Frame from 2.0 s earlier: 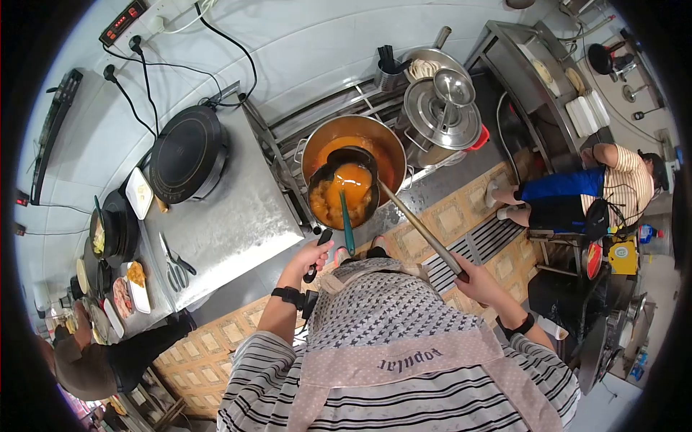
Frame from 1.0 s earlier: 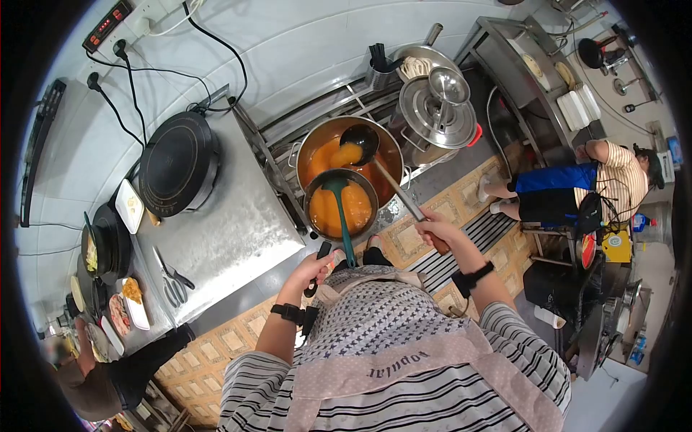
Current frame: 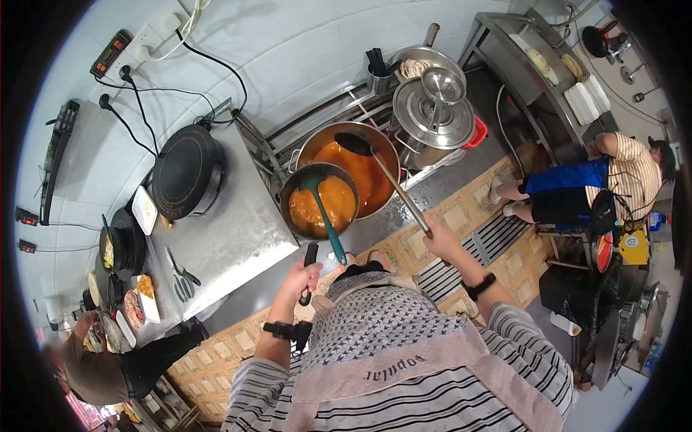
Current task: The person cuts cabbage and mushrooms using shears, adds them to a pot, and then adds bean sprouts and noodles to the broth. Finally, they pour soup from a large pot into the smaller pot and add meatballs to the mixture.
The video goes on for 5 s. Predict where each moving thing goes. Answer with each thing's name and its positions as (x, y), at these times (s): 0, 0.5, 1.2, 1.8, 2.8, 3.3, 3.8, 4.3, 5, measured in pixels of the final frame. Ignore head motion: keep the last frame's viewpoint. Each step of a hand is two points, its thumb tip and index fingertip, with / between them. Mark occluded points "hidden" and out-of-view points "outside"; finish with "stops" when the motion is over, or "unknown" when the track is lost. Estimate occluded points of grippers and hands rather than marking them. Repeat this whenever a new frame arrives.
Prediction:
black saucepan of orange broth: (320, 202) (313, 215) (328, 191) (235, 251) (93, 310) (97, 289) stops
long-handled ladle: (387, 175) (385, 189) (387, 204) (385, 205) hidden hidden hidden hidden hidden
teal spatula: (323, 214) (317, 227) (333, 204) (240, 269) (94, 317) (97, 295) (98, 292) stops
teal spatula: (107, 229) (107, 229) (107, 229) (107, 229) (107, 229) (94, 263) (98, 267) (101, 277) (105, 271)
left hand: (321, 266)/(315, 265) (318, 284)/(311, 283) (326, 257)/(320, 256) (240, 339)/(239, 340) (101, 342)/(102, 343) (99, 317)/(99, 318) (94, 317)/(98, 315) (116, 355)/(117, 354) (120, 358)/(121, 358)
right hand: (427, 239)/(425, 214) (405, 229)/(402, 217) (451, 306)/(446, 270) (413, 260)/(411, 239) (103, 230)/(111, 226) (85, 265)/(87, 262) (101, 291)/(95, 287) (102, 302)/(95, 296) (111, 341)/(114, 341)

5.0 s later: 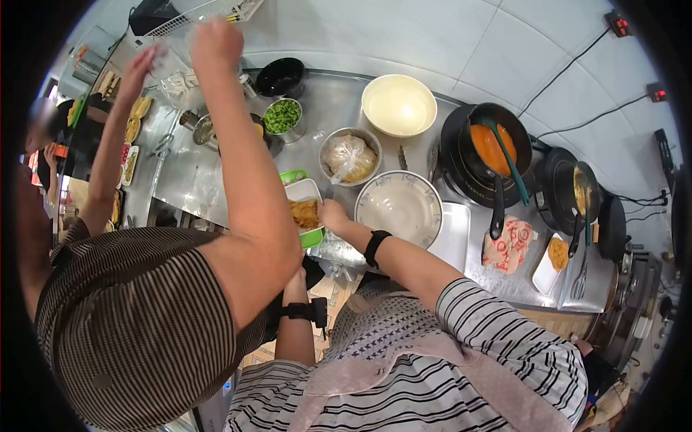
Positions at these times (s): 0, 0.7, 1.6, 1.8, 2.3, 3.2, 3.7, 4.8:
green plastic tray: (303, 216) (337, 240) (394, 212) (396, 203) (404, 190) (423, 212) (467, 261) (515, 242)
white rectangular tray: (302, 205) (446, 265) (458, 244) (449, 238) stops
instant noodle block: (345, 230) (428, 263) (450, 227) (447, 226) (481, 245) (493, 144) stops
bunch of enoki mushrooms: hidden (337, 252) (395, 228) (396, 217) (404, 201) (424, 225) (455, 273) (507, 247)
small meatballs: hidden (335, 213) (396, 180) (401, 175) (409, 164) (431, 189) (478, 250) (517, 241)
fried chicken piece: (305, 214) (474, 278) (449, 263) (438, 257) stops
left hand: (288, 244)/(282, 240) (321, 278)/(314, 271) (371, 263)/(359, 247) (369, 247)/(358, 232) (378, 228)/(367, 214) (396, 251)/(385, 235) (441, 275)/(438, 259) (518, 244)/(512, 238)
right hand: (318, 203)/(321, 208) (489, 274)/(478, 275) (470, 242)/(479, 237) (457, 237)/(473, 231) (506, 246)/(499, 241) (501, 190)/(502, 177) (465, 274)/(464, 260) (514, 255)/(510, 245)

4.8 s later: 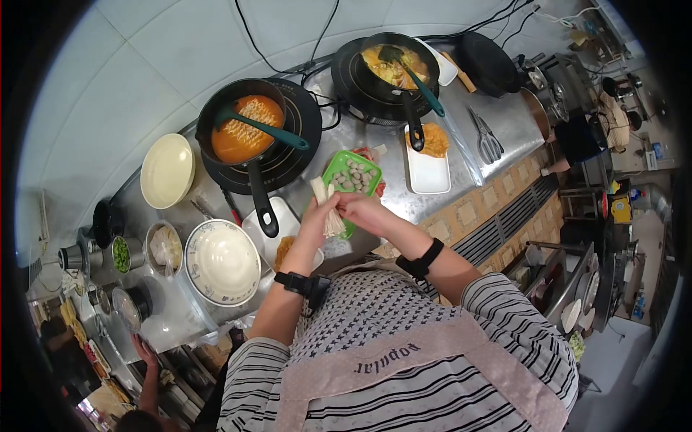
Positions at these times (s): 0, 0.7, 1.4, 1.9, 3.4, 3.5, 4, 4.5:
bunch of enoki mushrooms: (328, 206) (318, 224) (447, 166) (462, 80) (326, 61) (256, 90) (226, 125) (230, 130)
kitchen shears: (483, 138) (483, 138) (485, 133) (497, 113) (468, 130) stops
left hand: (333, 195)/(331, 189) (327, 235)/(318, 219) (474, 151)/(465, 146) (485, 64)/(483, 76) (361, 21)/(361, 29) (279, 49)/(284, 54) (210, 113)/(223, 109) (207, 124)/(213, 124)
right hand: (343, 206)/(331, 200) (339, 234)/(337, 227) (492, 144)/(494, 134) (507, 113)/(497, 112) (477, 134)/(478, 120) (481, 129)/(482, 118) (226, 127)/(237, 116) (240, 122)/(244, 126)

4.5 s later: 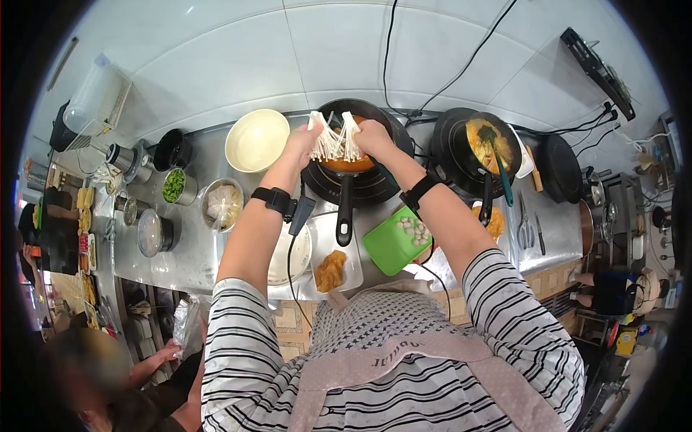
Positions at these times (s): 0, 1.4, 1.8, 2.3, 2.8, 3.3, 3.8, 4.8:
teal spatula: (383, 170) (383, 170) (367, 138) (358, 158) (367, 156) (367, 156) (374, 136) (388, 146)
green plastic tray: (398, 239) (398, 239) (398, 239) (398, 239) (398, 239) (395, 270) (304, 234) (277, 201)
bunch of enoki mushrooms: (335, 137) (345, 152) stops
small meatballs: (415, 229) (415, 229) (415, 229) (415, 229) (415, 229) (406, 259) (318, 209) (349, 146)
left hand: (323, 123)/(326, 126) (340, 137)/(334, 123) (241, 230)/(239, 232) (254, 279)/(257, 285) (375, 265)/(373, 263) (366, 306)/(366, 296) (271, 279)/(260, 255) (254, 251)/(239, 227)
right hand: (352, 137)/(353, 142) (354, 140)/(358, 136) (398, 169)/(396, 145) (392, 186)/(390, 164) (445, 261)/(444, 259) (463, 222)/(459, 213) (407, 177)/(401, 153) (410, 209)/(406, 203)

